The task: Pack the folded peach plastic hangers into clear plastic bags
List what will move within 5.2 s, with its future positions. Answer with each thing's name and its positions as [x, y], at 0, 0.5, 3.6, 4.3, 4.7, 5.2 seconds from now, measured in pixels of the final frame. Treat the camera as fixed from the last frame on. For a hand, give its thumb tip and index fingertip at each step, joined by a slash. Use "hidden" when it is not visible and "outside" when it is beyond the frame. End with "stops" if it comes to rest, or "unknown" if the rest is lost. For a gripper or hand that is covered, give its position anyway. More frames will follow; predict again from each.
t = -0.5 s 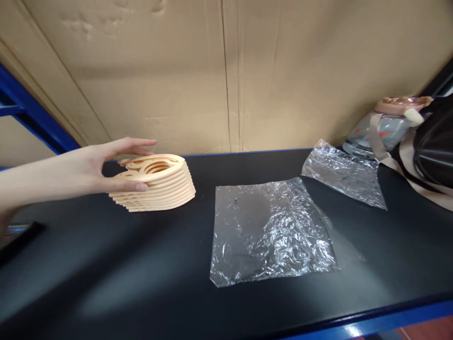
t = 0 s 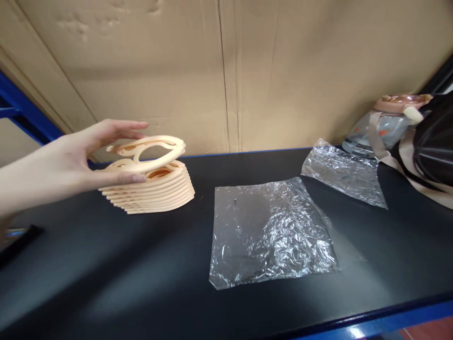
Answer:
clear plastic bag: [268, 232] [268, 232] hidden [264, 241] [262, 240] [261, 239]
folded peach plastic hanger: [143, 156] [247, 203] [291, 203] [273, 204] [261, 205] [245, 205]
left hand: [145, 171]/[141, 127] [253, 223]/[247, 160] unknown

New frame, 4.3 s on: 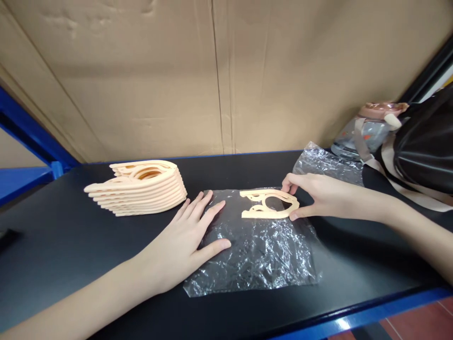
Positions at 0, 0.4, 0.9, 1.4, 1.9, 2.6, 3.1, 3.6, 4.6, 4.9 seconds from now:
clear plastic bag: [255, 242] [253, 241] [251, 240] [247, 235] [257, 248] [256, 248] [255, 243] stops
folded peach plastic hanger: [263, 206] [252, 207] [236, 207] [232, 205] [236, 214] [234, 213] stops
folded peach plastic hanger: [137, 176] [137, 176] [137, 176] [137, 176] [137, 176] [137, 176] [137, 176] [137, 176] [163, 171] [228, 217]
left hand: [225, 240]/[224, 203] [222, 233]/[219, 196] [222, 229]/[221, 203] [217, 220]/[217, 193] [226, 231]/[220, 197] [224, 231]/[225, 200] [217, 235]/[227, 193] [133, 178]/[133, 147] [165, 190]/[151, 138] [219, 239]/[220, 184]

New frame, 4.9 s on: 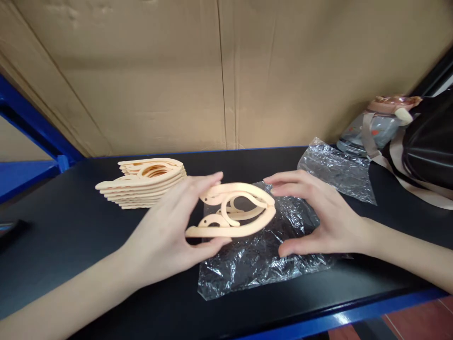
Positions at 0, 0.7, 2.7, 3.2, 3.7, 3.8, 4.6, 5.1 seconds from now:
folded peach plastic hanger: [234, 211] [269, 203] hidden [299, 227] [305, 231] [308, 233] [292, 238] [266, 243]
left hand: [225, 232]/[227, 177] [243, 252]/[241, 189] [221, 248]/[239, 211] [222, 252]/[239, 212] [223, 253]/[239, 212] [223, 254]/[238, 212] [225, 254]/[239, 212] [224, 272]/[236, 209]
right hand: [278, 255]/[270, 197] [279, 226]/[267, 189] unknown

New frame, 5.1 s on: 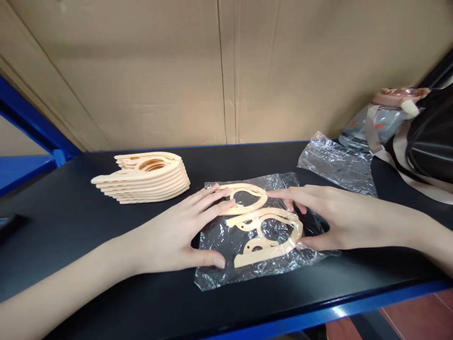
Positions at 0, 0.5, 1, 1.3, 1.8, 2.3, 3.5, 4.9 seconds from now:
folded peach plastic hanger: [266, 237] [251, 241] [240, 239] stops
folded peach plastic hanger: [142, 166] [142, 166] [142, 166] [142, 166] [142, 166] [142, 166] [140, 160] [307, 176]
left hand: [223, 266]/[236, 204] [230, 276]/[234, 199] unknown
right hand: [297, 245]/[262, 193] [294, 250]/[258, 200] [281, 241]/[257, 197] [290, 244]/[261, 185] [318, 239]/[276, 182] [311, 217]/[285, 169] [308, 200]/[286, 159] [312, 195]/[306, 122]

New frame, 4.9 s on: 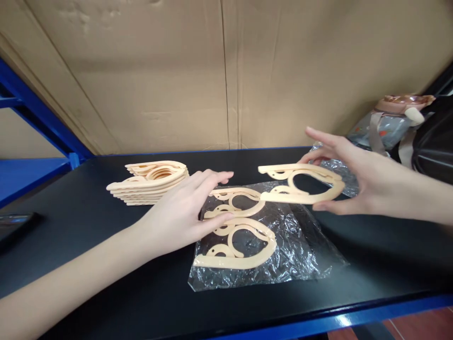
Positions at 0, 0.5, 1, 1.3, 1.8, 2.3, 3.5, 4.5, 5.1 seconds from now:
folded peach plastic hanger: [303, 184] [330, 206] [274, 202] [268, 203] [244, 201] [240, 205] [238, 206] [237, 203] [238, 202]
left hand: [233, 215]/[232, 181] [215, 208]/[215, 210] [220, 213]/[223, 209] [216, 207]/[220, 196] [214, 202]/[216, 188] [217, 195]/[219, 194] [208, 193]/[217, 190] [210, 217]/[209, 217] [215, 211]/[211, 215]
right hand: [311, 202]/[303, 132] [341, 214]/[312, 170] [288, 219]/[275, 170] [289, 215]/[279, 171] [273, 205]/[271, 172] [271, 208]/[266, 178] [271, 208]/[265, 183] [271, 203]/[265, 185] [273, 205]/[268, 186]

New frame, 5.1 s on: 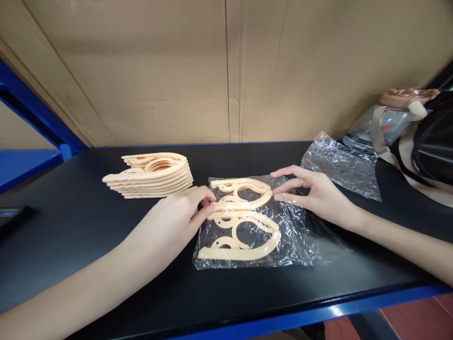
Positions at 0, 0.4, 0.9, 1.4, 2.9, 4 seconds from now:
left hand: [217, 203]/[213, 208] [216, 202]/[213, 205] [220, 204]/[216, 210] [205, 210]/[203, 215] [213, 207]/[211, 198] [206, 200]/[209, 191]

